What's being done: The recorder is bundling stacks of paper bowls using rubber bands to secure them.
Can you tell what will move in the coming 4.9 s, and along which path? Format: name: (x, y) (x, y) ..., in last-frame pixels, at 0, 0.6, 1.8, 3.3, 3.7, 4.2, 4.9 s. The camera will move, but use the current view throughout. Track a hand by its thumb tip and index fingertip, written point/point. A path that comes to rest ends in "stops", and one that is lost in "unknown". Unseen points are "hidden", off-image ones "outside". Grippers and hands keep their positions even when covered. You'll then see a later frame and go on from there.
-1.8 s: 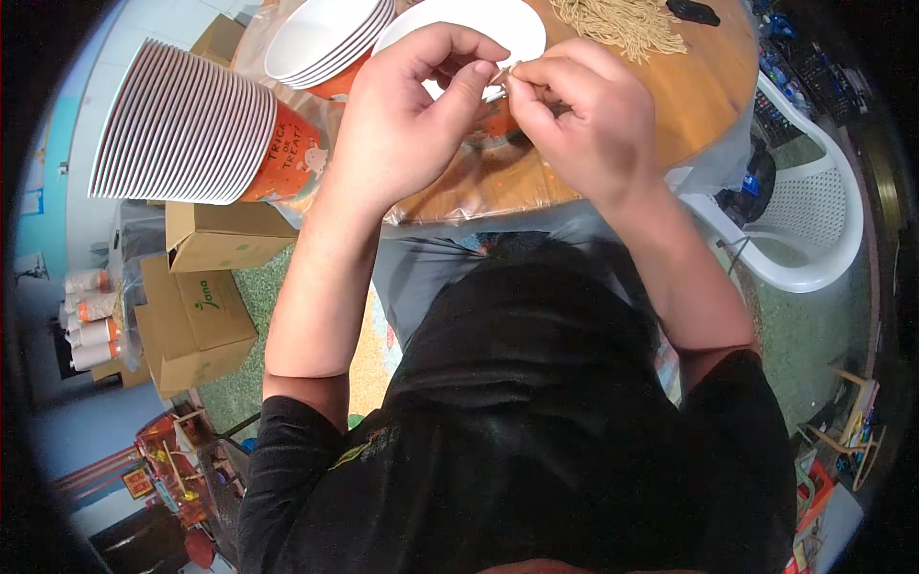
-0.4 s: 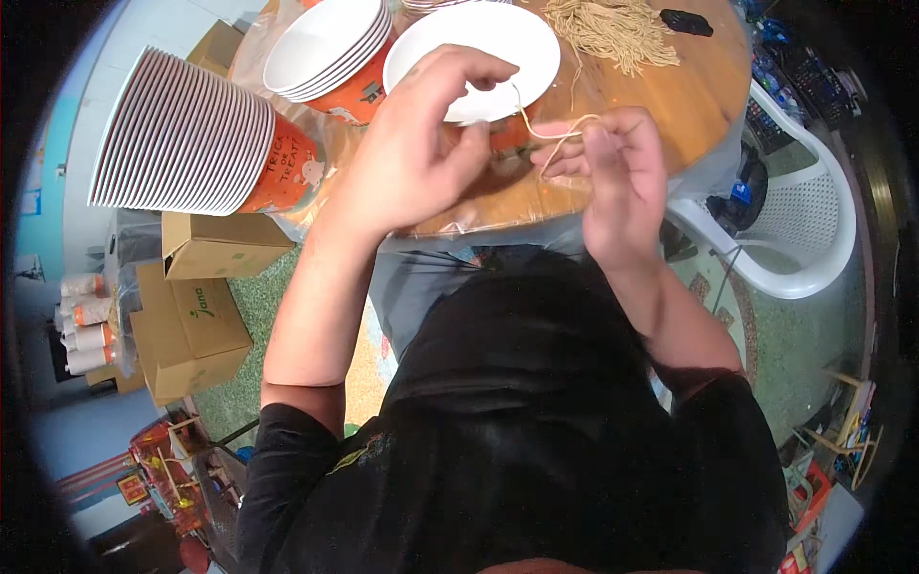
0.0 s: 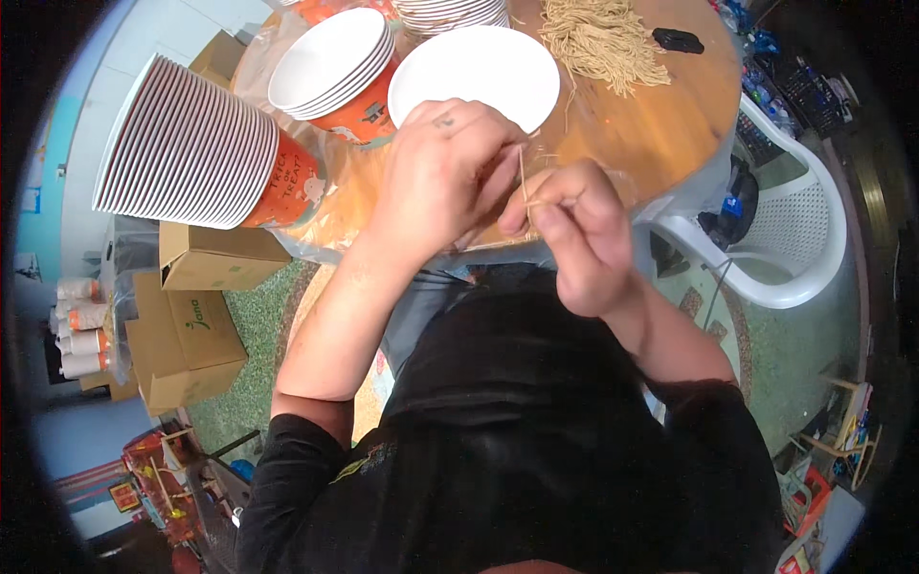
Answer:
orange paper bucket with white inside: (477, 80) (484, 84) (449, 94) (453, 115) (453, 108) (455, 100) (462, 115)
tan twine string: (526, 194) (518, 195) (576, 95) (540, 135) (533, 141) (534, 143) (565, 161)
left hand: (516, 154)/(513, 142) (522, 159)/(520, 153) (480, 187)/(492, 149) (483, 179)/(472, 147) (472, 166)/(473, 140) (505, 164)/(486, 144) (550, 224)/(526, 183)
right hand: (544, 202)/(539, 205) (529, 215)/(535, 215) (662, 51)/(645, 51) (555, 100)/(537, 99) (549, 104)/(533, 100) (537, 112)/(529, 104) (589, 125)/(561, 116)

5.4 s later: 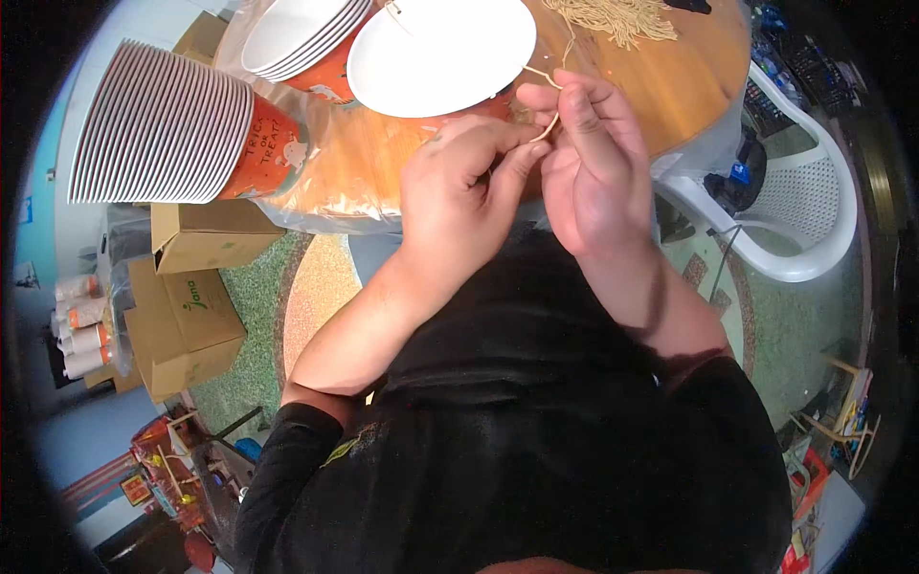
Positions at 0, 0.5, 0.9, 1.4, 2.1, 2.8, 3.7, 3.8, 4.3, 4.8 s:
orange paper bucket with white inside: (442, 57) (442, 57) (442, 57) (452, 40) (451, 34) (453, 26) (437, 28) (435, 28) (454, 38) (459, 22)
tan twine string: (554, 118) (520, 121) (522, 111) (508, 102) (505, 98) (519, 78) (511, 64) (506, 65) (508, 60) (526, 74)
left hand: (540, 149)/(529, 133) (469, 183)/(474, 161) (479, 148)/(472, 121) (479, 95)/(480, 88) (474, 88)/(477, 86) (492, 86)/(487, 89) (497, 55)/(487, 65) (493, 56)/(482, 63) (499, 58)/(489, 43) (516, 85)/(515, 72)
right hand: (577, 86)/(554, 69) (508, 176)/(499, 147) (521, 144)/(526, 131) (510, 118)/(516, 115) (507, 112)/(514, 109) (509, 105)/(513, 102) (537, 65)/(540, 50) (523, 68)/(527, 48) (516, 68)/(532, 65) (533, 75)/(558, 71)

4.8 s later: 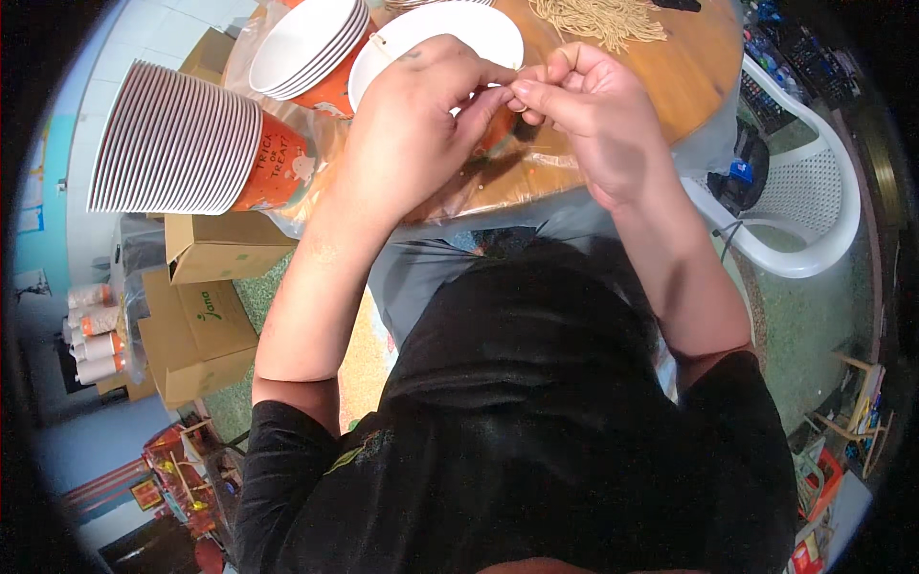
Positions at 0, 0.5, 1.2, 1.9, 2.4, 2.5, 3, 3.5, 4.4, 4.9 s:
orange paper bucket with white inside: (445, 40) (444, 37) (448, 33) (455, 53) (460, 52) (458, 49) (454, 47) (467, 56) (464, 75) (447, 83)
tan twine string: (513, 85) (514, 97) (517, 84) (514, 92) (518, 108) (520, 101) (511, 113) (526, 86) (496, 81) (525, 52)
left hand: (503, 96)/(502, 84) (498, 84)/(496, 90) (504, 84)/(502, 87) (494, 71)/(496, 65) (486, 76)/(486, 53) (485, 78)/(485, 54) (495, 76)/(491, 62) (479, 68)/(474, 45) (486, 48)/(493, 8) (516, 103)/(516, 23)
right hand: (519, 85)/(544, 80) (532, 84)/(541, 88) (514, 101)/(525, 88) (534, 103)/(538, 105) (521, 126)/(530, 118) (529, 112)/(534, 94) (534, 104)/(533, 84) (524, 80)/(510, 77) (498, 85)/(501, 94) (525, 61)/(509, 72)

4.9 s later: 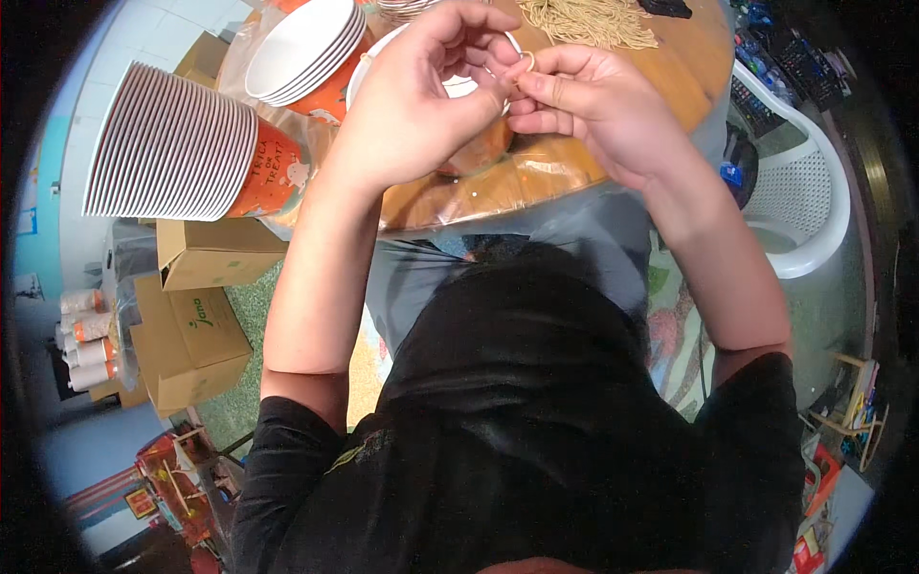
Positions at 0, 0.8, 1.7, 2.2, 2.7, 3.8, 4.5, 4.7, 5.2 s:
orange paper bucket with white inside: (452, 89) (440, 82) (436, 74) (439, 79) (432, 84) hidden outside outside outside
tan twine string: (526, 60) (532, 71) (525, 98) (520, 111) (517, 120) outside outside hidden hidden
left hand: (516, 110)/(520, 33) (509, 87)/(504, 56) (514, 74)/(527, 67) (505, 83)/(506, 90) (503, 177)/(482, 93) outside outside (354, 52)/(335, 31) (340, 69)/(335, 74)
right hand: (524, 69)/(508, 80) (539, 85)/(520, 84) (529, 106)/(536, 101) (528, 112)/(537, 110) (535, 124)/(547, 116) unknown

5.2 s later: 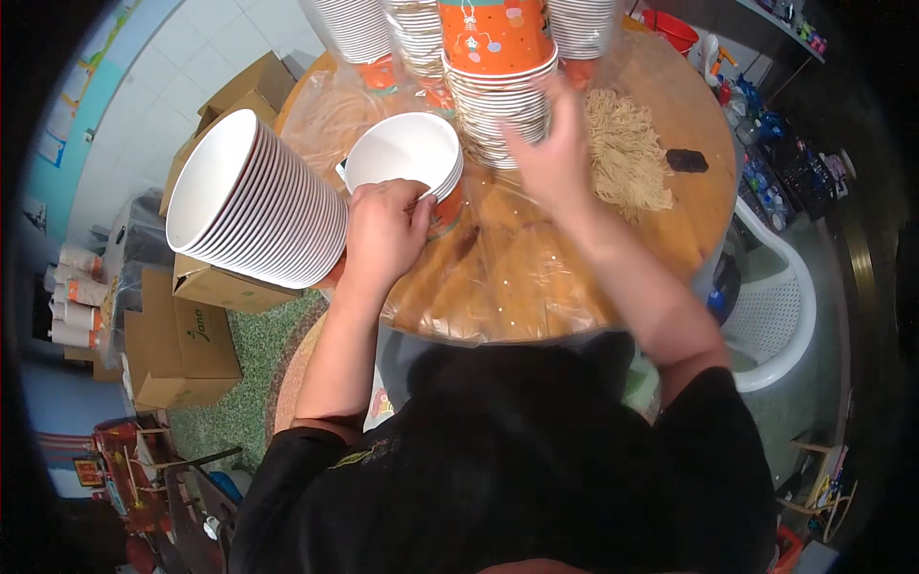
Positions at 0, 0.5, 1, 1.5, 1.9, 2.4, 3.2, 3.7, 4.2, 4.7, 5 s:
orange paper bucket with white inside: (402, 156) (415, 159) (410, 151) (524, 239) (540, 260) (511, 218) (519, 213) stops
tan twine string: hidden hidden hidden hidden hidden hidden (577, 264) (549, 305) (536, 311) (518, 309) (545, 299)
left hand: (428, 198)/(422, 200) (444, 206)/(439, 208) (426, 187)/(422, 187) (451, 277)/(469, 278) (468, 277)/(489, 274) (515, 278)/(522, 265) (552, 318)/(551, 294) (529, 306)/(540, 295) (521, 307)/(524, 292) (519, 312)/(521, 295) (518, 288)/(529, 266)
right hand: (490, 126)/(534, 75) (424, 201)/(479, 145) (416, 196)/(483, 148) (533, 281)/(568, 212) (544, 352)/(585, 250) (582, 256)/(580, 236) (597, 266)/(602, 263) (568, 310)/(569, 298) (541, 309)/(550, 300) (527, 312)/(528, 311) (547, 287)/(544, 287)

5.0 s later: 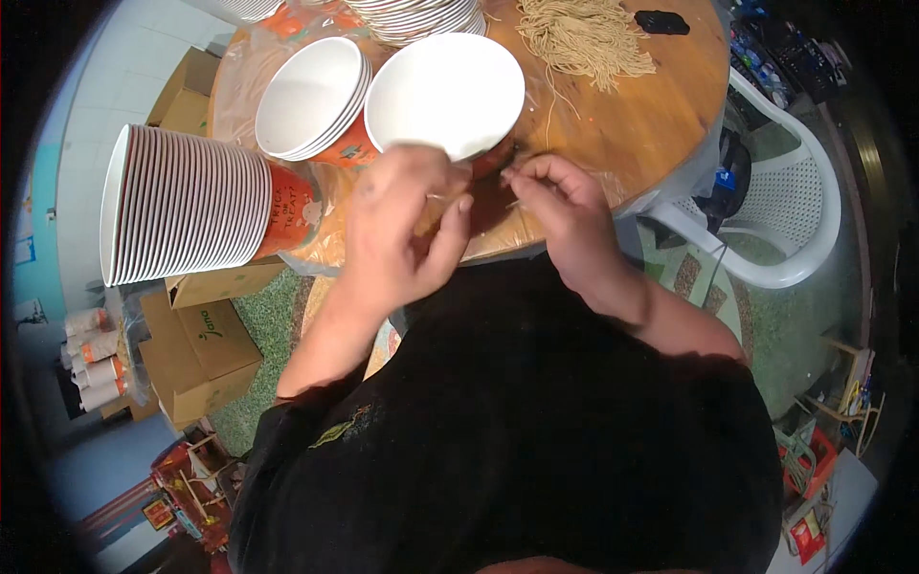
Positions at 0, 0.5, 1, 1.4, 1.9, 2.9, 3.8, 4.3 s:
orange paper bucket with white inside: (444, 99) (444, 89) (443, 89) (444, 86) (444, 86) (447, 88) (447, 86) (443, 78)
tan twine string: (513, 201) (499, 157) (491, 158) (492, 155) (489, 152) (495, 131) (516, 125) (499, 132)
left hand: (464, 196)/(466, 163) (476, 164)/(490, 136) (473, 144)/(482, 144) (482, 143)/(488, 143) (480, 145)/(469, 153) (490, 151)/(479, 144) (474, 131)/(472, 123) (480, 130)/(475, 102)
right hand: (512, 187)/(509, 187) (509, 161)/(503, 155) (500, 163)/(495, 163) (497, 159)/(492, 159) (487, 159)/(484, 161) (492, 153)/(487, 151) (550, 119)/(556, 112) (506, 104)/(507, 92)

